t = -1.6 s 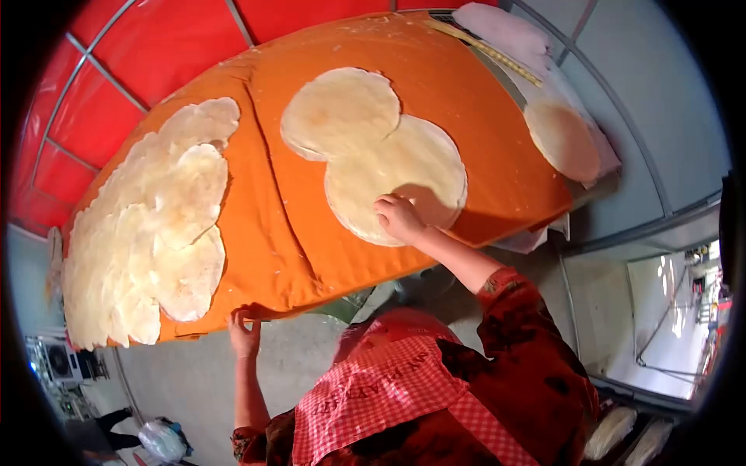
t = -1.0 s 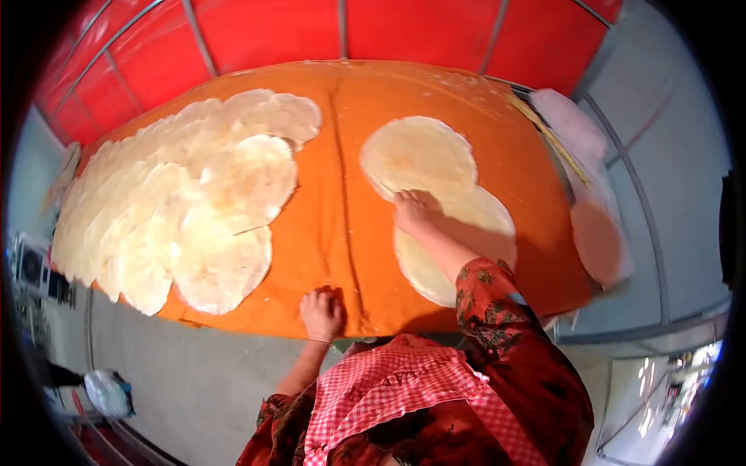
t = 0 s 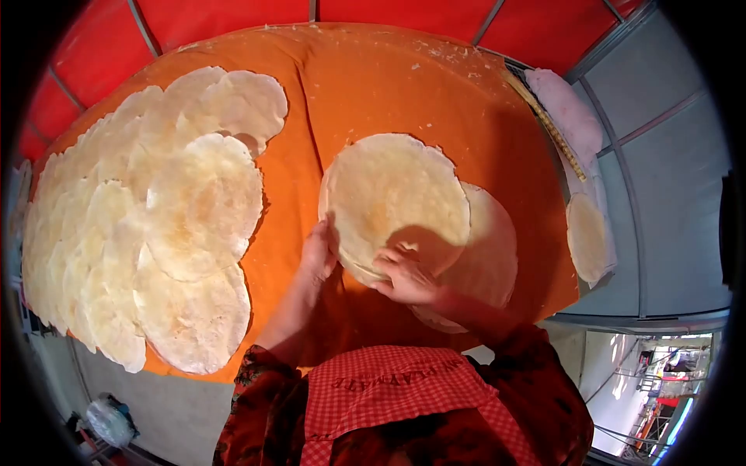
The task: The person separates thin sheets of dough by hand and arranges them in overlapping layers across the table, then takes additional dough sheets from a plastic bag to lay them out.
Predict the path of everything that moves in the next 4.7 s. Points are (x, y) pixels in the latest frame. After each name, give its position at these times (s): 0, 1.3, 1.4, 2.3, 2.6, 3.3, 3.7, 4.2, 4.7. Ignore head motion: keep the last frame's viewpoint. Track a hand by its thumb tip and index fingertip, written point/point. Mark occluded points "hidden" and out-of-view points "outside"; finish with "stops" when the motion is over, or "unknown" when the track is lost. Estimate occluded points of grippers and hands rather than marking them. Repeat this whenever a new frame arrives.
thin round dough sheet: (394, 207) (277, 159) stops
thin round dough sheet with browned spot: hidden (391, 149) (351, 162) (274, 297) (263, 298) stops
thin round dough sheet: (464, 259) (464, 259) (464, 259) (456, 256) (456, 255) (457, 250) (457, 247) (396, 264) (332, 283)
thin pale round dough sheet: hidden hidden hidden hidden hidden hidden hidden (477, 267) (496, 213)
left hand: (325, 215)/(345, 207) (172, 251)/(172, 244) (174, 294)/(174, 286) (297, 360)/(292, 348) (392, 325)/(385, 311) (412, 267)/(418, 269) (428, 280)/(424, 264) (372, 297)/(369, 290) (256, 332)/(244, 321)
right hand: (382, 276)/(380, 260) (414, 134)/(410, 130) (341, 164)/(339, 162) (442, 331)/(446, 311) (439, 331)/(446, 312) (453, 325)/(461, 305) (435, 304)/(448, 282) (511, 278)/(505, 267) (532, 148)/(531, 142)

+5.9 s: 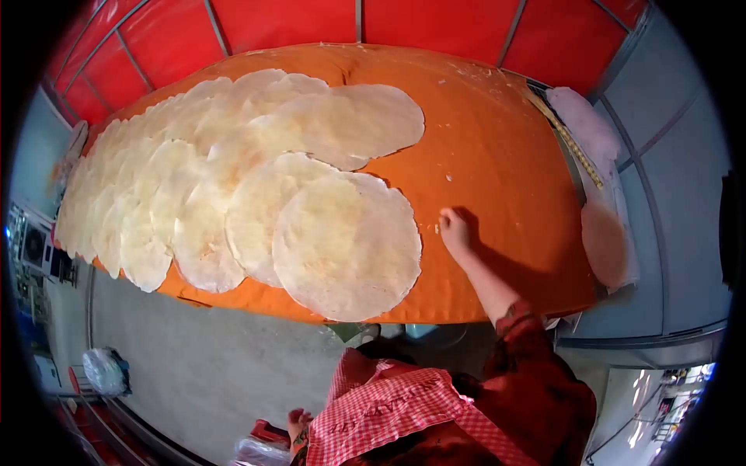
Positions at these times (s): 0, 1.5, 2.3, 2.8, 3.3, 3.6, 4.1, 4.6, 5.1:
thin pale round dough sheet: (364, 123) (396, 186) (197, 296) hidden hidden hidden hidden hidden hidden
left hand: (303, 416)/(300, 411) (296, 435)/(296, 433) (206, 436)/(206, 436) (128, 387)/(129, 387) (107, 363)/(107, 363) (93, 348)/(93, 348) (74, 317)/(74, 318) (65, 300)/(64, 300) (44, 238)/(45, 238)
right hand: (441, 218)/(442, 213) (427, 219)/(422, 216) (163, 300)/(158, 293) (88, 309)/(88, 308) (69, 303)/(71, 303) (55, 282)/(57, 283) (51, 255)/(52, 256) (46, 232)/(47, 233) (48, 188)/(49, 189)

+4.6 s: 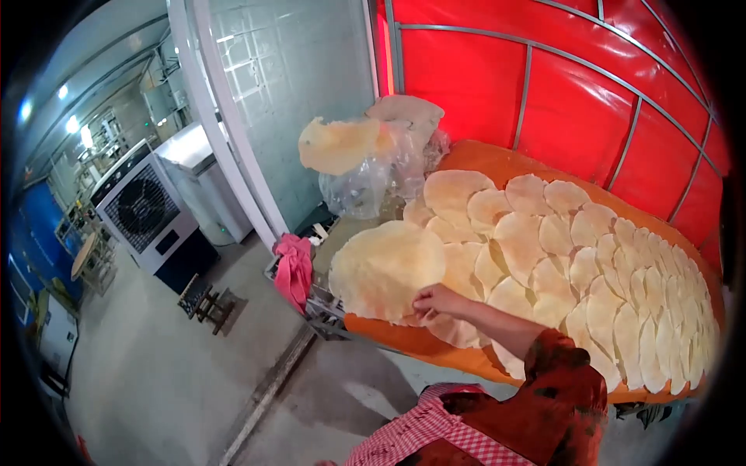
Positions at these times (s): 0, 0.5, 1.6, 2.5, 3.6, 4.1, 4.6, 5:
torn yellowish dough sheet: (343, 144) (343, 144) (342, 139) (401, 160) (376, 170) (343, 142) (346, 131) (346, 137)
clear plastic bag: (366, 175) (366, 175) (366, 175) (366, 175) (348, 145) (332, 132) (327, 122) (326, 133)
left hand: (317, 445)/(317, 447) (287, 275)/(288, 274) (339, 153)/(334, 142) (360, 204)/(363, 184) (306, 133)/(319, 118) (298, 99)/(310, 87) (291, 92)/(306, 79) (284, 119)/(297, 105)
right hand: (416, 302)/(415, 305) (379, 161)/(380, 166) (345, 138)/(343, 136) (407, 156)/(414, 158) (384, 182)/(387, 179) (348, 140)/(351, 140) (346, 122)/(348, 123) (344, 121)/(347, 124)

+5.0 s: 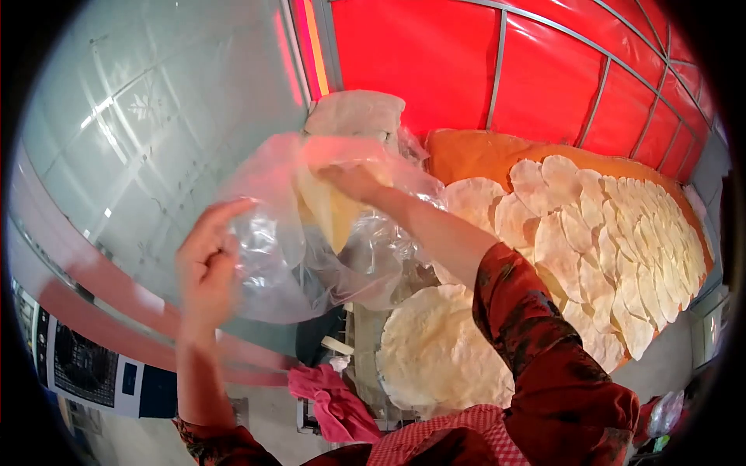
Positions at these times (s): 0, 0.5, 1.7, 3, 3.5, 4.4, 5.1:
clear plastic bag: (321, 227) (316, 217) (354, 236) (345, 222) (357, 221) stops
large wrinkled round dough sheets: (445, 348) (445, 348) (445, 348) (445, 348) (445, 348) (442, 345) (568, 342)
left hand: (228, 252)/(251, 205) (208, 226)/(225, 169) (353, 363)/(349, 356) (349, 317)/(347, 310) (372, 396)/(368, 388) (425, 424)/(419, 417) (537, 399)/(540, 396)
right hand: (321, 175)/(322, 175) (319, 190)/(324, 181) (488, 309)/(483, 304) (401, 262)/(402, 249) (549, 362)/(551, 357) (499, 330)/(503, 324) (610, 358)/(608, 358)

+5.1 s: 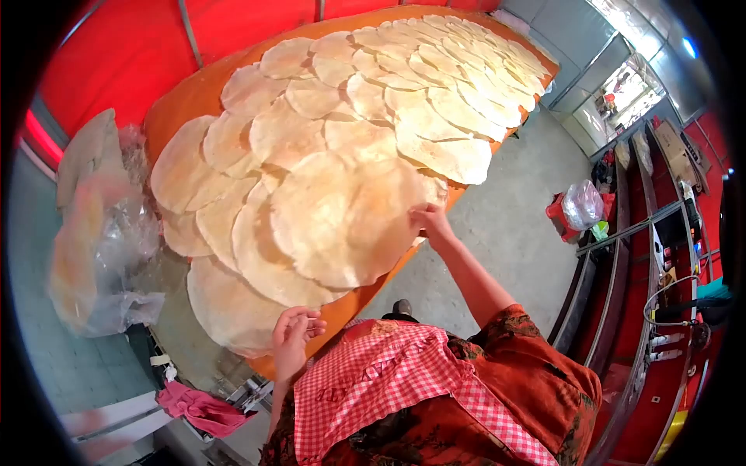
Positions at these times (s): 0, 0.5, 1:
large wrinkled round dough sheets: (347, 218) (382, 164) (389, 186)
left hand: (302, 318)/(307, 311) (401, 258)/(396, 252) (396, 237)/(392, 231)
right hand: (409, 209)/(408, 209) (448, 142)/(442, 142) (449, 183)/(448, 184)

